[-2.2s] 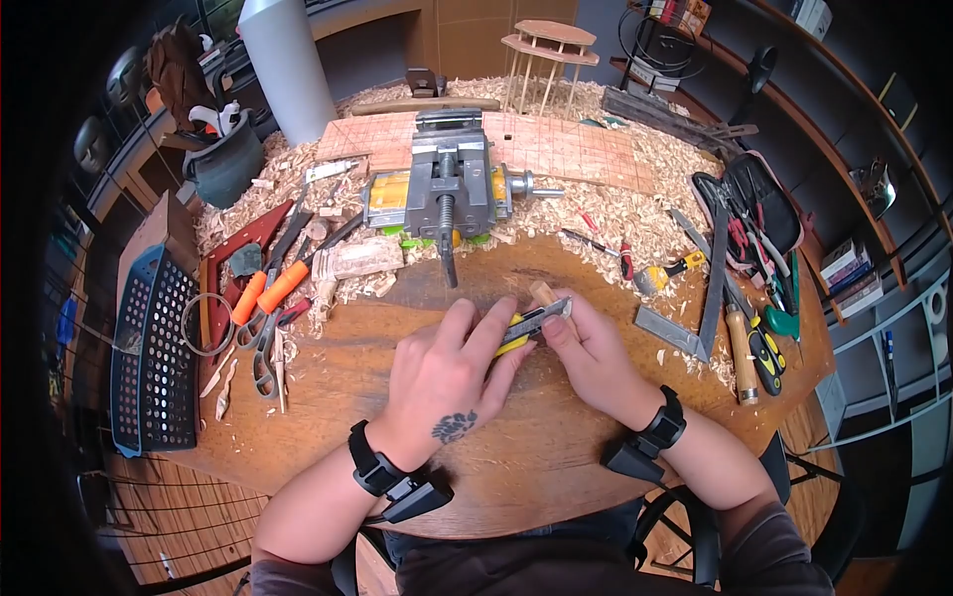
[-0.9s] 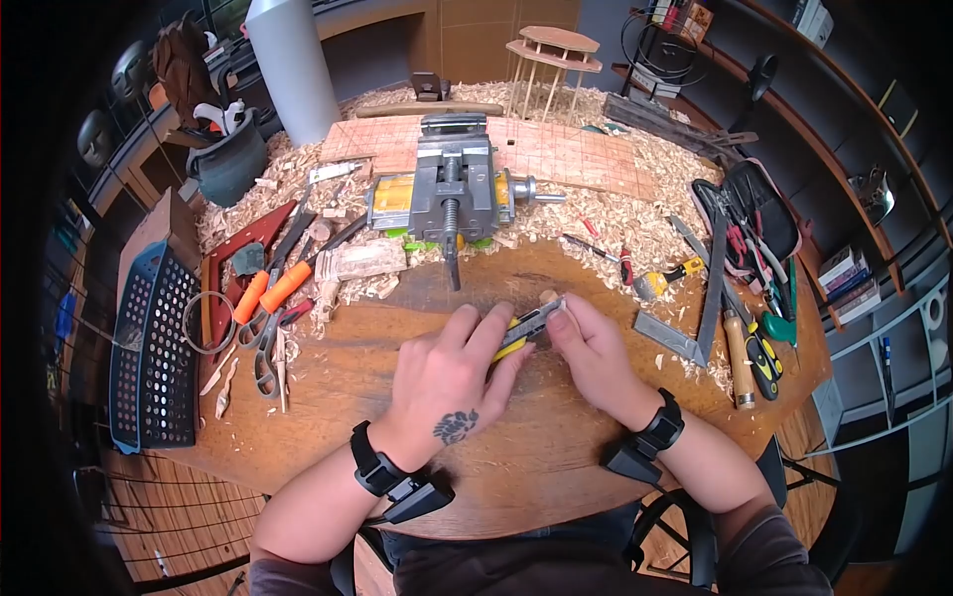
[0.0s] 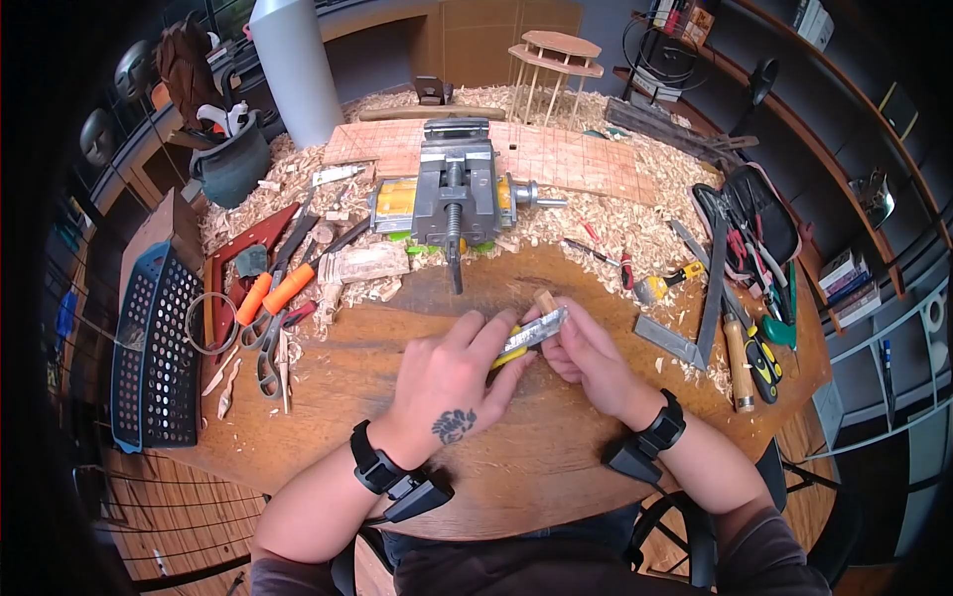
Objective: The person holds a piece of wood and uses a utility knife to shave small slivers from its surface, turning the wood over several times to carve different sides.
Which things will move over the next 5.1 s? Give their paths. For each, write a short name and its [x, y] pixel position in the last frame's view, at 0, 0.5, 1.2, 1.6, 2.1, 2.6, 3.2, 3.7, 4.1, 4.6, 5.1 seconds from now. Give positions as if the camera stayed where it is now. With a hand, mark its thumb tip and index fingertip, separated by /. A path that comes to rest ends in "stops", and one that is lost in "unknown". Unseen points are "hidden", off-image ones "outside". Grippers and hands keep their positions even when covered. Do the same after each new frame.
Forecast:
right hand: [562, 316]/[526, 320] [551, 318]/[538, 337] [546, 325]/[540, 342] [555, 320]/[529, 329] [545, 322]/[529, 339] [554, 324]/[530, 338] [551, 322]/[529, 336] [543, 323]/[546, 332] [542, 333]/[525, 327] [549, 330]/[523, 328] [541, 329]/[527, 327]

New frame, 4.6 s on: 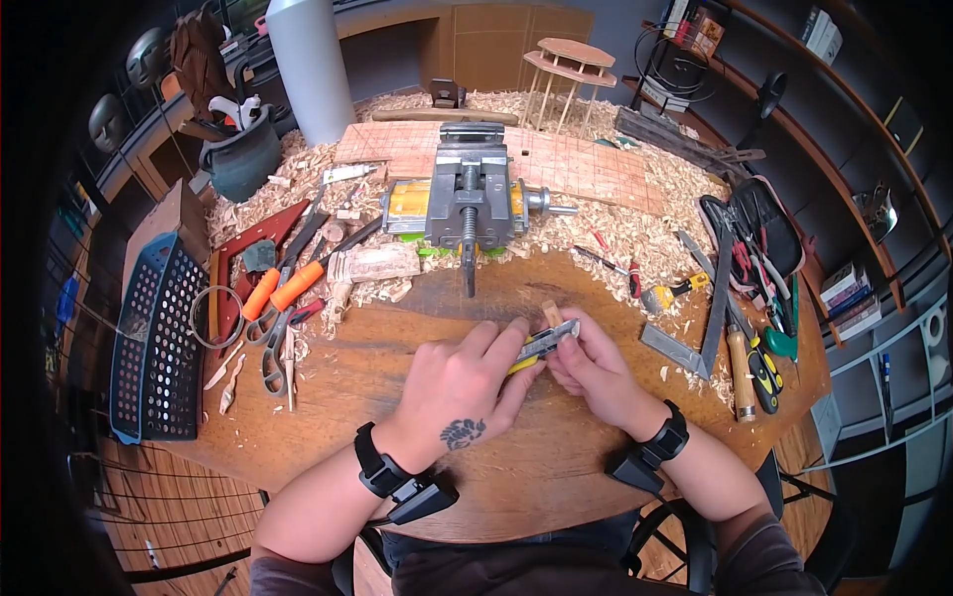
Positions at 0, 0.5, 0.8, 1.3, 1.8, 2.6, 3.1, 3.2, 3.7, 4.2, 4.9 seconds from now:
left hand: [530, 371]/[523, 329] [527, 358]/[514, 320] [527, 360]/[515, 320] [528, 368]/[519, 328] [527, 362]/[513, 323] [528, 366]/[518, 327] [526, 364]/[517, 324] [527, 365]/[516, 324] [528, 369]/[521, 325] [527, 368]/[520, 324] [533, 349]/[516, 306]

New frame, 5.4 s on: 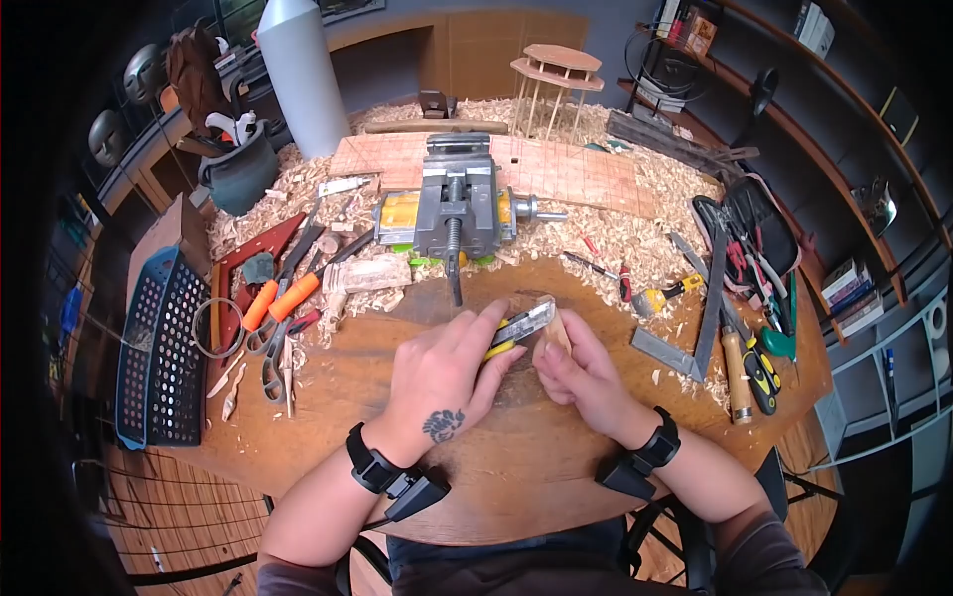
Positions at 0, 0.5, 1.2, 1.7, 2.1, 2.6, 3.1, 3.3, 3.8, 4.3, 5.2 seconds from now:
yellow and black utility knife: [506, 331] [518, 348] [522, 344] [499, 325] [503, 327] [520, 353] [519, 344] [518, 346] [520, 350] [512, 341] [518, 353]
left hand: [511, 354]/[501, 307] [517, 367]/[512, 322] [523, 362]/[513, 316] [512, 341]/[493, 299] [510, 345]/[495, 300] [525, 371]/[521, 324] [522, 364]/[513, 316] [521, 366]/[513, 317] [519, 370]/[514, 319] [514, 363]/[506, 312] [519, 373]/[513, 324]
right hand: [546, 339]/[528, 328] [540, 340]/[532, 338] [542, 330]/[532, 351] [552, 324]/[546, 350] [558, 317]/[534, 332] [543, 340]/[529, 335] [541, 338]/[532, 356] [543, 339]/[531, 356] [540, 344]/[524, 353] [537, 343]/[522, 340] [539, 345]/[521, 333]

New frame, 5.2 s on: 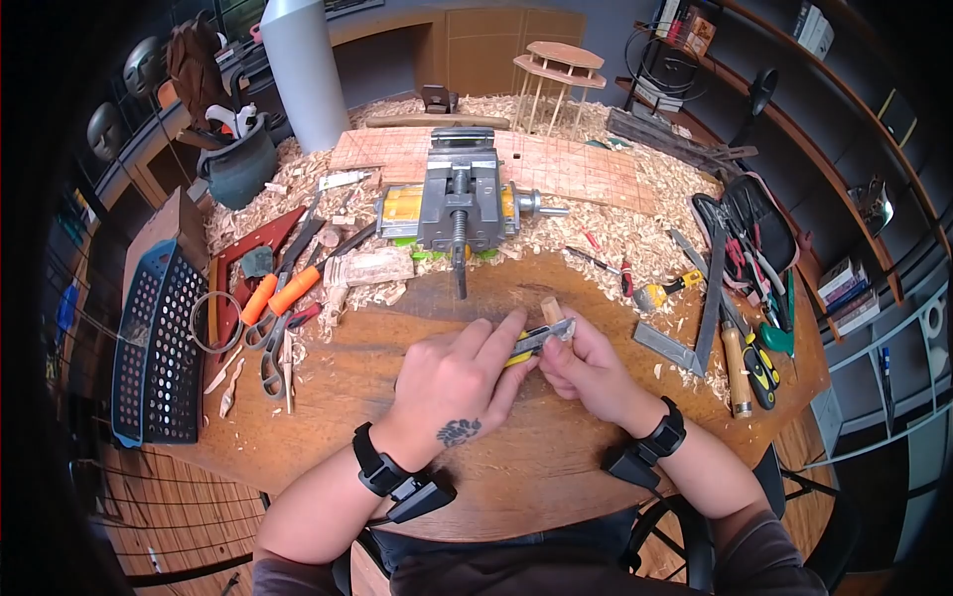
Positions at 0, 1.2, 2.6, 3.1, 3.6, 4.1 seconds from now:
right hand: [544, 338]/[526, 326] [546, 335]/[531, 344] [548, 336]/[538, 355] [544, 331]/[528, 339] [551, 332]/[532, 335] [550, 329]/[537, 354]

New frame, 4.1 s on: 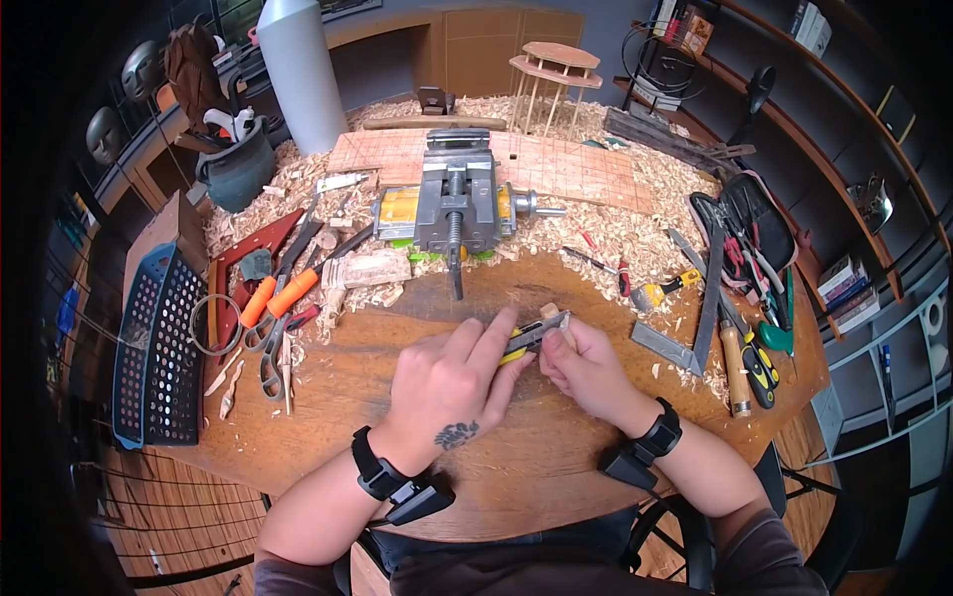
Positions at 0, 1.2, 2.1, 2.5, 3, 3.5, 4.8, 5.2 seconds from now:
yellow and black utility knife: [518, 341] [520, 345] [477, 310] [474, 336] [457, 358] [461, 330] [512, 347] [510, 357]
small tapered piece of wood: [563, 331] [558, 326] [543, 319] [569, 297] [580, 290] [580, 289] [551, 318] [552, 312]
left hand: [516, 362]/[509, 313] [520, 366]/[514, 318] [493, 327]/[475, 287] [473, 356]/[462, 345] [447, 365]/[443, 358] [463, 341]/[454, 327] [516, 361]/[536, 335] [517, 375]/[540, 349]
right hand: [546, 329]/[533, 354] [548, 332]/[532, 344] [542, 330]/[531, 317] [566, 303]/[580, 263] [574, 293]/[571, 273] [580, 281]/[582, 274] [545, 315]/[540, 312] [549, 311]/[544, 310]

